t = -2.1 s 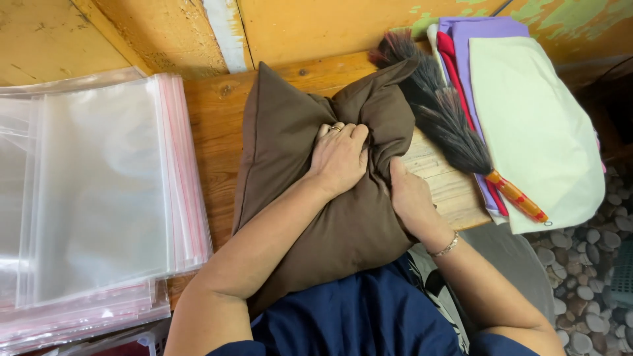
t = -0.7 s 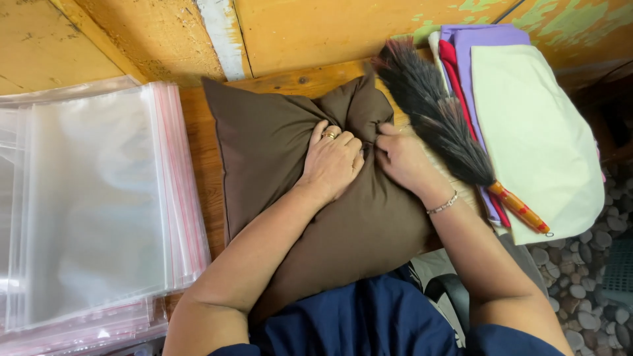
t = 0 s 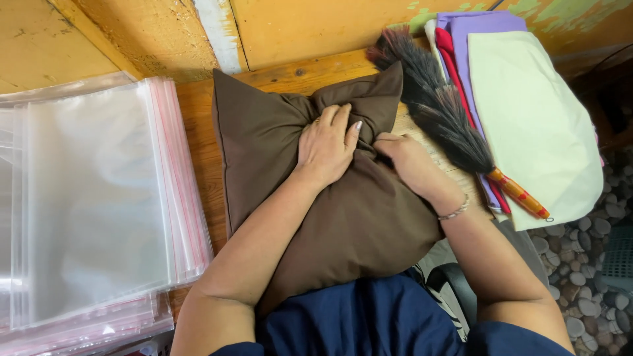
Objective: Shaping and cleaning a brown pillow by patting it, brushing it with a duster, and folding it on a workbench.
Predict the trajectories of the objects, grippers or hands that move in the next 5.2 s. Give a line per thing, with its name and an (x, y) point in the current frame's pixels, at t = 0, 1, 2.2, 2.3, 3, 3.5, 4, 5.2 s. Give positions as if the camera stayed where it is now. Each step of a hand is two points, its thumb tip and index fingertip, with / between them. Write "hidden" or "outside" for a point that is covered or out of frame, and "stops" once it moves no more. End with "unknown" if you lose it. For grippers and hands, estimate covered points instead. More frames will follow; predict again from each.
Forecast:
left hand: (358, 125)/(350, 108) (360, 142)/(358, 108) (375, 126)/(343, 82) (379, 134)/(348, 95) (373, 126)/(352, 133) (376, 135)/(331, 83) (363, 140)/(357, 139) (318, 110)/(309, 113)
right hand: (380, 159)/(377, 159) (372, 101)/(372, 93) (370, 133)/(378, 131) (372, 140)/(383, 134) (366, 134)/(372, 136) (414, 111)/(390, 104) (371, 118)/(374, 124) (394, 155)/(403, 103)

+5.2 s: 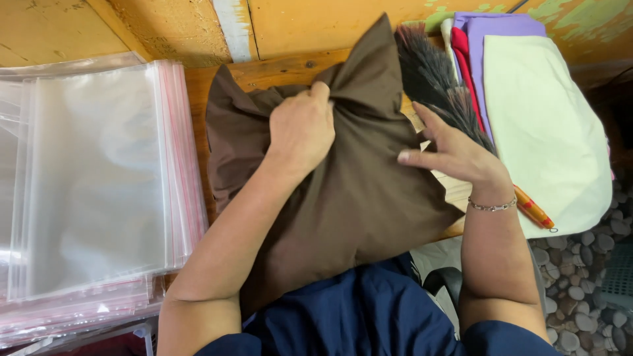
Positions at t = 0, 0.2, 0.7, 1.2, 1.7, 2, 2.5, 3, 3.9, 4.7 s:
brown pillow: (326, 173) (310, 157) (322, 160) (342, 201) (358, 194) (342, 195) (338, 191) (339, 192) (329, 199) (330, 202)
left hand: (328, 103)/(319, 105) (295, 70)/(286, 75) (318, 128)/(301, 94) (344, 153)/(324, 132) (372, 175)/(360, 153) (349, 152)/(344, 119) (362, 109)/(341, 90) (379, 132)/(373, 101) (361, 134)/(357, 109) (353, 148)/(362, 127)
right hand: (402, 154)/(415, 102) (413, 169)/(409, 138) (323, 238)/(324, 189) (473, 156)/(470, 131) (392, 143)/(390, 116) (350, 183)/(354, 162) (422, 106)/(418, 123) (364, 141)/(367, 126) (384, 146)/(380, 132) (374, 126)/(390, 107)

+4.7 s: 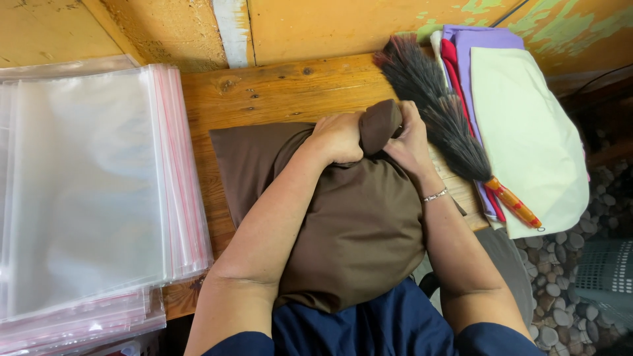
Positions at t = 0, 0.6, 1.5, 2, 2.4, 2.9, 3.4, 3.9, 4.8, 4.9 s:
brown pillow: (331, 208) (331, 208) (332, 208) (331, 204) (332, 204) (326, 184) (336, 177) (350, 165) stops
feather duster with orange handle: (458, 136) (458, 136) (458, 136) (458, 136) (458, 136) (458, 136) (458, 136) (489, 134) (375, 227) (382, 202)
left hand: (355, 153)/(361, 133) (371, 147)/(381, 99) (394, 123)/(404, 97) (391, 105)/(388, 96) (387, 137)/(382, 114) (340, 71)/(327, 64) (392, 128)/(338, 99) (415, 160)/(386, 109) (388, 231)/(400, 172) (399, 230)/(396, 176)
right hand: (373, 132)/(388, 113) (389, 130)/(393, 123) (383, 121)/(388, 111) (402, 115)/(406, 111) (395, 113)/(401, 111) (387, 158)/(395, 122) (445, 129)/(442, 159) (498, 156)/(497, 156) (425, 218)/(396, 209) (423, 193)/(402, 183)

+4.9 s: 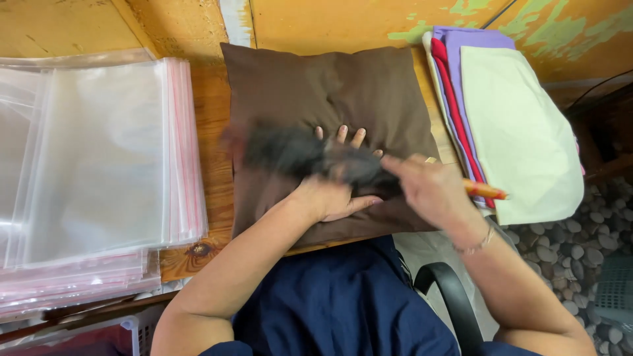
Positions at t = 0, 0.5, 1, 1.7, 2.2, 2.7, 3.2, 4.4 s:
feather duster with orange handle: (356, 168) (317, 180) (288, 160) (442, 141) (402, 147) (386, 150) (392, 136) (348, 145)
left hand: (379, 204)/(378, 155) (378, 201)/(378, 155) (372, 205)/(352, 140) (360, 156)/(328, 123) (347, 146)/(323, 112) (336, 138)/(310, 101) (337, 143)/(299, 97) (349, 158)/(330, 112)
right hand: (405, 171)/(384, 163) (359, 171)/(350, 171) (372, 185)/(371, 176) (475, 182)/(470, 164) (441, 181)/(433, 159) (431, 186)/(417, 165) (432, 167)/(418, 148) (363, 135)/(358, 120)

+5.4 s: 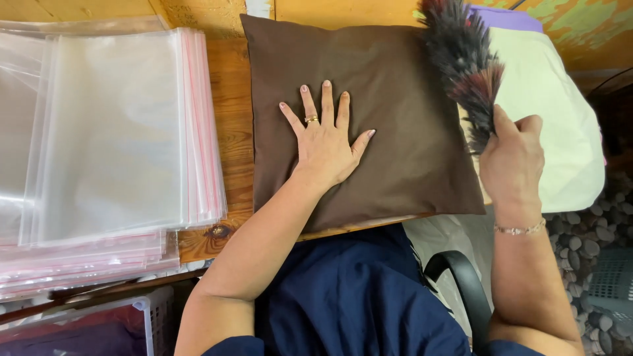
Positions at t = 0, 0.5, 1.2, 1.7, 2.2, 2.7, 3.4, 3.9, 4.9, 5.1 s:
brown pillow: (356, 124) (354, 125) (357, 128) (351, 125) (355, 123) (353, 125) (356, 142) (344, 140) stops
feather duster with orange handle: (479, 99) (445, 121) (414, 169) (373, 87) (458, 110) (477, 125) (477, 125) (472, 122) (444, 101) (382, 137)
left hand: (372, 130)/(344, 93) (360, 130)/(315, 71) (373, 137)/(337, 78) (388, 154)/(367, 87) (371, 138)/(347, 101) (367, 195)/(349, 125) (454, 173)/(444, 126) (376, 136)/(346, 81) (383, 145)/(359, 99) (369, 148)/(349, 108)
right hand: (499, 136)/(498, 105) (474, 178)/(463, 140) (458, 199)/(440, 171) (416, 110)/(395, 87) (481, 156)/(480, 127) (429, 145)/(455, 122) (420, 55)/(458, 24) (479, 149)/(484, 149) (463, 127)/(455, 93) (411, 167)/(400, 139)

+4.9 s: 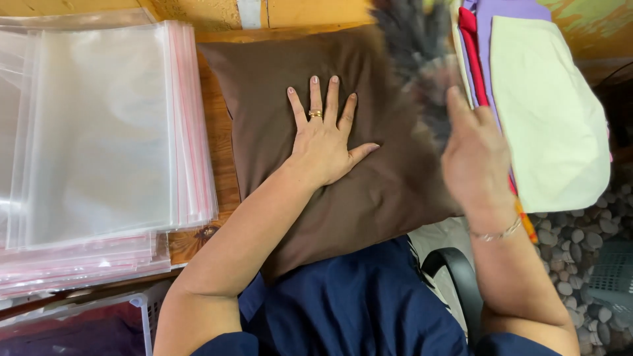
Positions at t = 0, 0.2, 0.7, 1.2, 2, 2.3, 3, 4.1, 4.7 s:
brown pillow: (331, 143) (335, 143) (332, 143) (325, 138) (332, 141) (330, 144) (328, 143) (338, 115) (336, 103)
feather duster with orange handle: (440, 99) (376, 136) (371, 172) (376, 171) (375, 145) (457, 111) (465, 100) (463, 81) (513, 106)
left hand: (376, 146)/(352, 97) (362, 148)/(342, 106) (353, 143)/(339, 93) (333, 140)/(295, 67) (333, 121)/(292, 63) (343, 118)/(319, 70) (361, 134)/(331, 92) (315, 48)/(312, 29) (360, 145)/(341, 105)
right hand: (460, 126)/(452, 90) (407, 166)/(395, 138) (411, 207)/(393, 179) (410, 212)/(400, 182) (410, 170)/(392, 145) (477, 122)/(472, 109) (471, 119)/(474, 110) (454, 111)/(463, 85) (522, 151)/(526, 152)

